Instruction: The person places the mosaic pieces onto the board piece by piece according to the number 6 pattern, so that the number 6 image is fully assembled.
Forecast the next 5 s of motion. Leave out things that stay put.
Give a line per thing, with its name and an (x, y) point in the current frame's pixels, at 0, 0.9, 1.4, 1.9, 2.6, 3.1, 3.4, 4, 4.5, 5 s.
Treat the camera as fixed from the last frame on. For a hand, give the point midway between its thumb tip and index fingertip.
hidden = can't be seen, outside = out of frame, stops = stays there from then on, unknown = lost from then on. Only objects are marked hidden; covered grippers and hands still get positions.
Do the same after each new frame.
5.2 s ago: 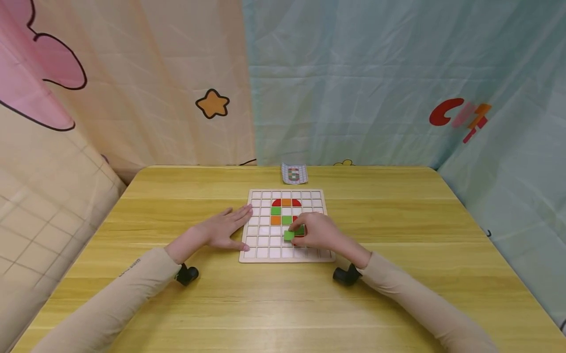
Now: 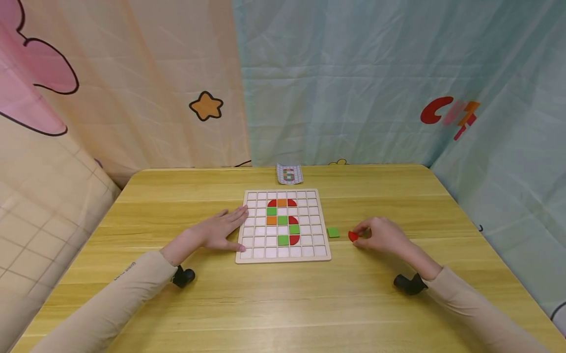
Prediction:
red quarter-circle mosaic tile: (353, 236) (342, 229) (322, 228) (302, 230) (281, 233) (273, 236) stops
right hand: (353, 240) (343, 234) (321, 234) (302, 234) (281, 237) (272, 242) stops

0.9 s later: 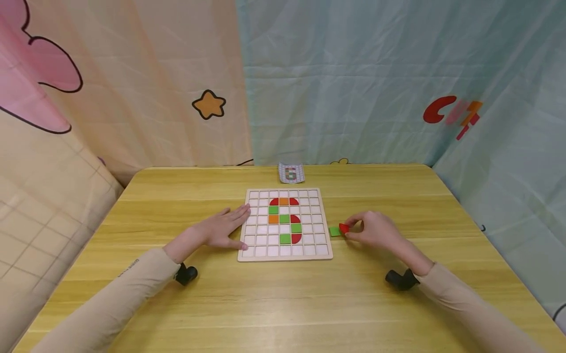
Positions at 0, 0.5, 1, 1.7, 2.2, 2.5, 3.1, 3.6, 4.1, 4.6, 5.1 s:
red quarter-circle mosaic tile: (344, 228) (324, 227) (304, 229) (283, 232) (275, 235) stops
right hand: (345, 233) (323, 233) (304, 233) (283, 236) (274, 240) (272, 241) (272, 242) (272, 242) (274, 239) (288, 229) (312, 224)

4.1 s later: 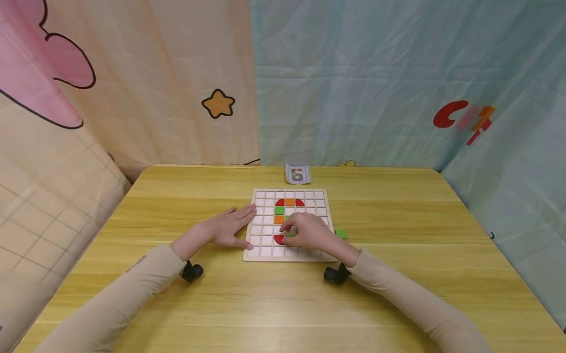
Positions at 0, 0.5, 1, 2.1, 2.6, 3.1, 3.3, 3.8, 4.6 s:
green square mosaic tile: (341, 233) hidden hidden (340, 234) (340, 234) (341, 230) (338, 228) (324, 223) (298, 222)
right hand: (279, 239) (294, 230) (318, 225) (341, 236) (341, 237) (340, 232) (337, 231) (322, 228) (297, 226)

